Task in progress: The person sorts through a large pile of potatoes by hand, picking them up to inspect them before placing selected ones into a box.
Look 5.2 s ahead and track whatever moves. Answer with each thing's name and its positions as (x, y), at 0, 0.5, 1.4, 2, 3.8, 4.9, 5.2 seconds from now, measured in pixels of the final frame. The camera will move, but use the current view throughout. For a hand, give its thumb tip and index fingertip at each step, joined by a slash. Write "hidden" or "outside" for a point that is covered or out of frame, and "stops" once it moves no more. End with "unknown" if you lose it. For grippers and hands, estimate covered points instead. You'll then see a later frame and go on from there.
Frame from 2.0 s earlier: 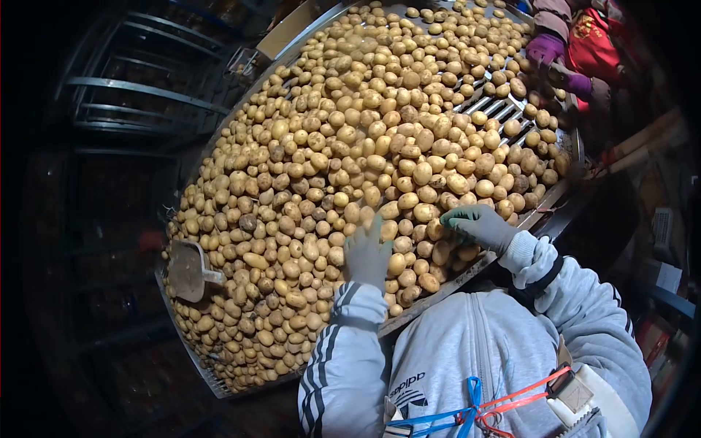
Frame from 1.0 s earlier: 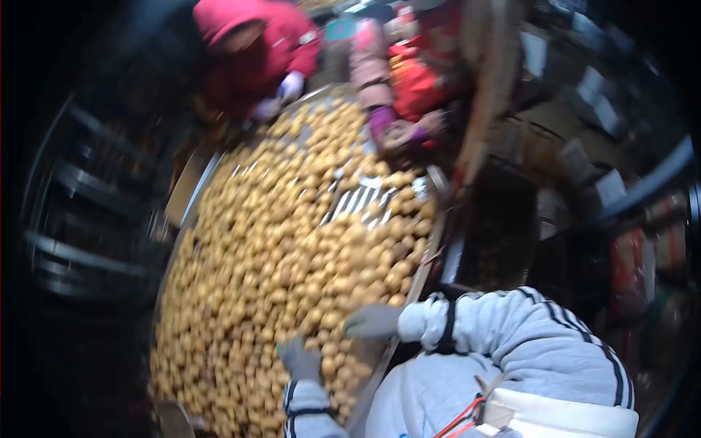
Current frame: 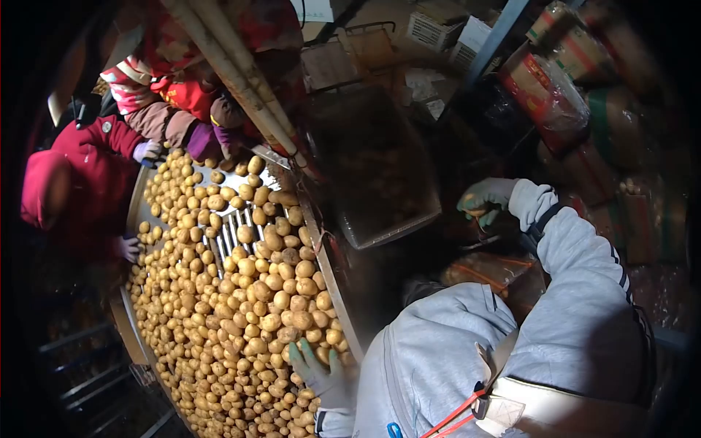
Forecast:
left hand: (335, 354)/(305, 339) (345, 364)/(326, 351) (271, 364)/(242, 372) (196, 355)/(183, 354) unknown
right hand: (467, 205)/(461, 206) (481, 204)/(482, 209) (287, 342)/(273, 339) (210, 349)/(198, 330) unknown

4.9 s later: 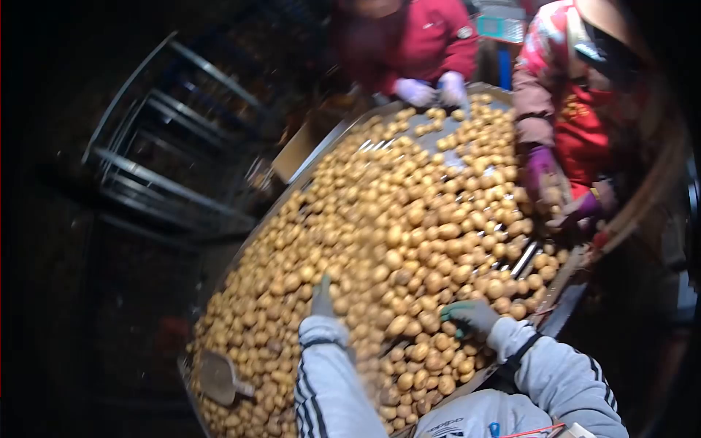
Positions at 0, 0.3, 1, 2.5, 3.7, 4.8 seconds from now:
large yellow potato: hidden hidden hidden hidden (470, 359) (417, 342)
left hand: (344, 285)/(324, 280) (345, 280)/(327, 278) (357, 252)/(350, 256) (390, 325)/(385, 314) (472, 364)/(469, 348) (411, 312)/(398, 296)
right hand: (453, 314)/(444, 313) (449, 311)/(442, 313) (447, 310)/(440, 314) (458, 250)/(454, 251) (587, 299)/(584, 288) (425, 302)/(408, 314)

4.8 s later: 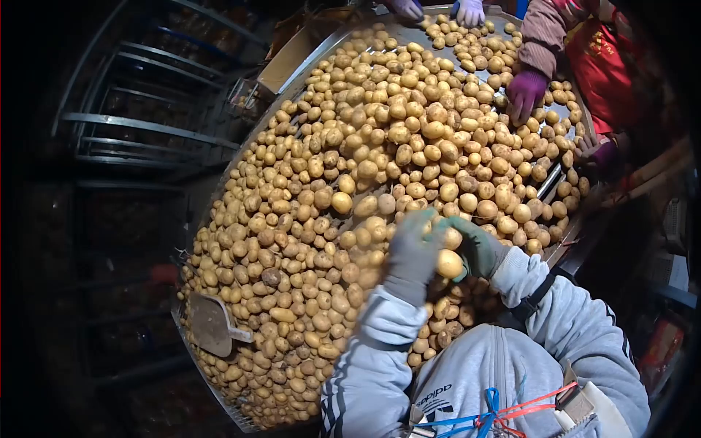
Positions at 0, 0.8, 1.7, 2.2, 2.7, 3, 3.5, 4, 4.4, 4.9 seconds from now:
large yellow potato: (448, 263) (443, 253) (603, 309) hidden hidden hidden hidden hidden hidden hidden
pair of tan potatoes: (447, 237) (491, 251) hidden hidden hidden hidden hidden hidden hidden hidden
pair of yellow potatoes: hidden hidden hidden hidden hidden hidden (312, 256) (338, 228) (363, 203) (479, 271)
left hand: (441, 225)/(423, 207) (430, 227)/(451, 217) (579, 270)/(580, 253) (374, 241)/(358, 231) (426, 249)/(409, 225) (347, 208)/(341, 193) (302, 237)/(313, 236) (356, 182)/(350, 167) (360, 182)/(374, 179) (476, 252)/(464, 230)
right hand: (456, 215)/(433, 230) (492, 226)/(471, 242) (610, 292)/(600, 294) (625, 326)/(621, 321) (478, 243)/(469, 251) (414, 226)/(413, 228) (362, 203)/(353, 197) (384, 229)/(380, 223) (406, 206)/(398, 207) (474, 231)/(457, 231)

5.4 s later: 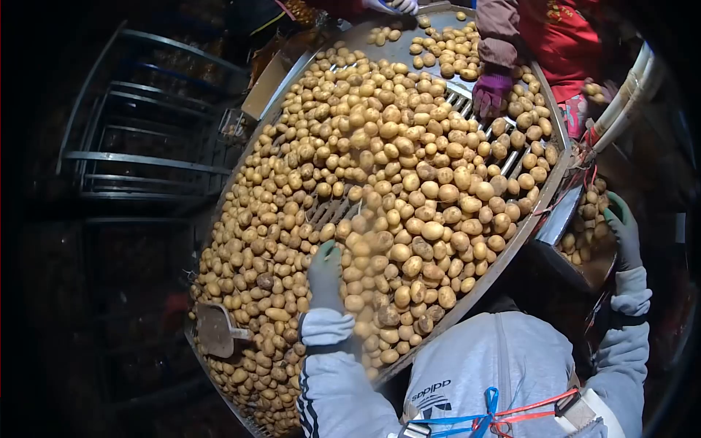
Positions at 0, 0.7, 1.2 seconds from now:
yellow potato: hidden (319, 236) (342, 225)
left hand: (337, 250)/(334, 241) (323, 250)/(319, 246) (341, 222)/(347, 211)
right hand: (604, 211)/(604, 195) (375, 252)/(369, 244) (389, 226)/(384, 233)

